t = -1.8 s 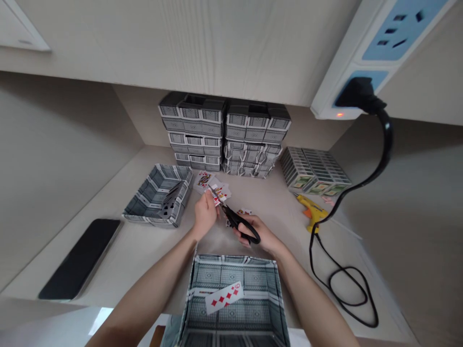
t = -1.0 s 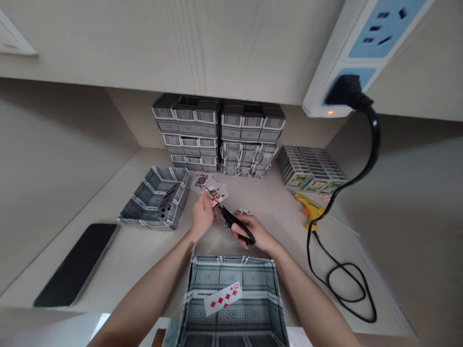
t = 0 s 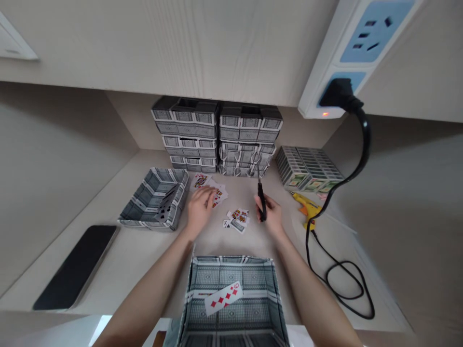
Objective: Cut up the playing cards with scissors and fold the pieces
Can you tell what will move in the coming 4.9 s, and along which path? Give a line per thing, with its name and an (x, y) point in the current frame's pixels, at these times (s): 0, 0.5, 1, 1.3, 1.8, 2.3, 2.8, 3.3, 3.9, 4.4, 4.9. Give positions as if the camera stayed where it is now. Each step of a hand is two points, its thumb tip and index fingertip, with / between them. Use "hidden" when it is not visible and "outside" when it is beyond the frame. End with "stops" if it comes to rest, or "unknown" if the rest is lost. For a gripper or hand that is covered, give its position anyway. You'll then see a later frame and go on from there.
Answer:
black-handled scissors: (261, 197) (248, 197) (250, 197) (248, 197) (249, 198) (248, 198) (253, 200) stops
diamond face card piece: (216, 197) hidden hidden hidden (214, 189) (224, 194) (239, 210) (243, 207) (242, 206) (239, 208) (238, 211)
left hand: (214, 196)/(218, 193) (222, 204)/(227, 198) (227, 215)/(240, 204) (212, 199)/(214, 184) (212, 197)/(211, 186) (222, 202)/(224, 200) (240, 219)/(239, 217) (240, 217)/(235, 204) (238, 217)/(237, 208) (238, 212)/(235, 210) (237, 210)/(233, 211)
right hand: (256, 198)/(255, 198) (246, 208)/(248, 197) (251, 207)/(251, 195) (253, 208)/(254, 196) (256, 208)/(253, 197) (250, 206)/(250, 195) (237, 218)/(239, 197) (245, 206)/(244, 203) (245, 205)/(242, 202) (245, 206)/(240, 204) (240, 208)/(238, 207)

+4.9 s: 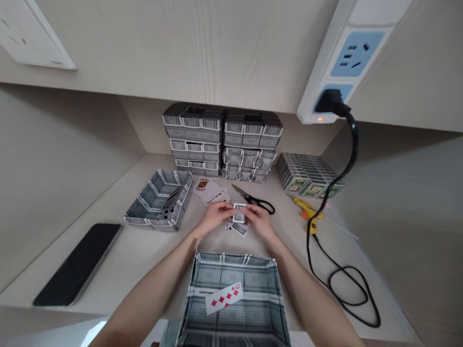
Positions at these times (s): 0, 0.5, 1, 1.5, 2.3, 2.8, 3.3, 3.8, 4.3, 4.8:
right hand: (242, 210)/(240, 209) (242, 211)/(240, 210) (241, 211)/(238, 211) (241, 212)/(239, 211) (243, 210)/(240, 209) (243, 210)/(240, 211) (243, 209)/(240, 212) (242, 208)/(238, 218) (242, 208)/(237, 221) (241, 208)/(237, 222)

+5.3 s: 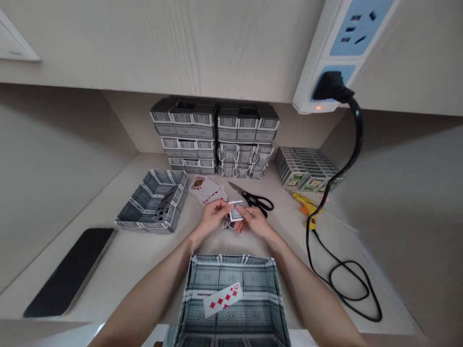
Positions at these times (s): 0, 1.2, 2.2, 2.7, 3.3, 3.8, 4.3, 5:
right hand: (238, 207)/(236, 221) (236, 209)/(237, 219) (234, 210)/(236, 223) (237, 213)/(231, 212) (238, 213)/(233, 216) (238, 214)/(232, 216) (237, 216)/(231, 217) (229, 225)/(230, 204)

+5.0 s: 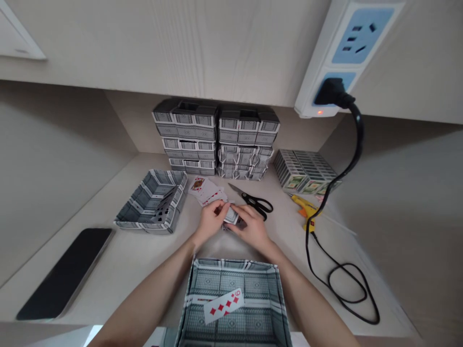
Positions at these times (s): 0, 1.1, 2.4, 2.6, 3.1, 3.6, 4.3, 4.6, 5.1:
black-handled scissors: (252, 200) (252, 200) (247, 195) (246, 197) (243, 204) (237, 213) stops
diamond face card piece: (231, 216) (234, 215) (243, 217) hidden hidden hidden hidden hidden hidden
heart face card: hidden hidden (219, 189) (219, 189) (208, 185) (216, 188) (218, 191) stops
left hand: (229, 206)/(228, 212) (234, 209)/(233, 219) (214, 194)/(216, 194) (213, 193)/(214, 194) (203, 190)/(204, 189) (212, 193)/(210, 194) (216, 195)/(212, 197) stops
right hand: (228, 227)/(230, 206) (239, 208)/(234, 220) (252, 204)/(252, 192) (251, 209)/(245, 200) (254, 219)/(239, 199) (253, 221)/(230, 215) (249, 224)/(233, 217) (252, 223)/(234, 218) (253, 224)/(235, 221)

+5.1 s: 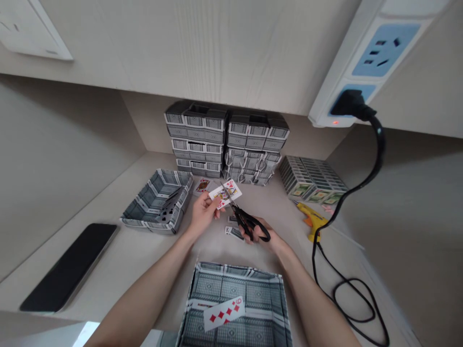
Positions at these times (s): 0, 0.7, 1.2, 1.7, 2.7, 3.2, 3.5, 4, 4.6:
right hand: (259, 230)/(240, 225) (259, 228)/(238, 223) (260, 228)/(236, 220) (260, 228)/(235, 219) (257, 230)/(238, 222) (257, 230)/(237, 221) (255, 231)/(237, 221) (251, 230)/(242, 225) (247, 231)/(238, 224)

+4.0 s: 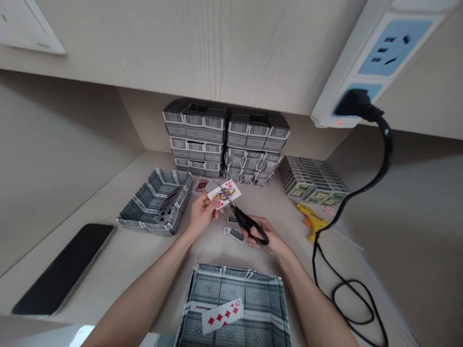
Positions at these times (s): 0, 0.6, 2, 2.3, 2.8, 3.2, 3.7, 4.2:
black-handled scissors: (242, 219) (242, 219) (247, 211) (247, 211) (248, 208) stops
heart face card: (224, 195) (224, 194) (226, 200) (230, 200) (240, 213) (239, 216) stops
left hand: (222, 199)/(218, 202) (221, 199)/(217, 201) (221, 200)/(221, 208) (226, 203)/(226, 214) (237, 217)/(236, 221) (238, 225)/(239, 208) (238, 216)/(237, 217) (238, 216)/(238, 214)
right hand: (251, 232)/(241, 226) (246, 233)/(238, 225) (255, 221)/(252, 205) (256, 219)/(252, 207) (238, 224)/(243, 205) (237, 228)/(238, 210) (237, 225)/(234, 219) (241, 219)/(239, 215)

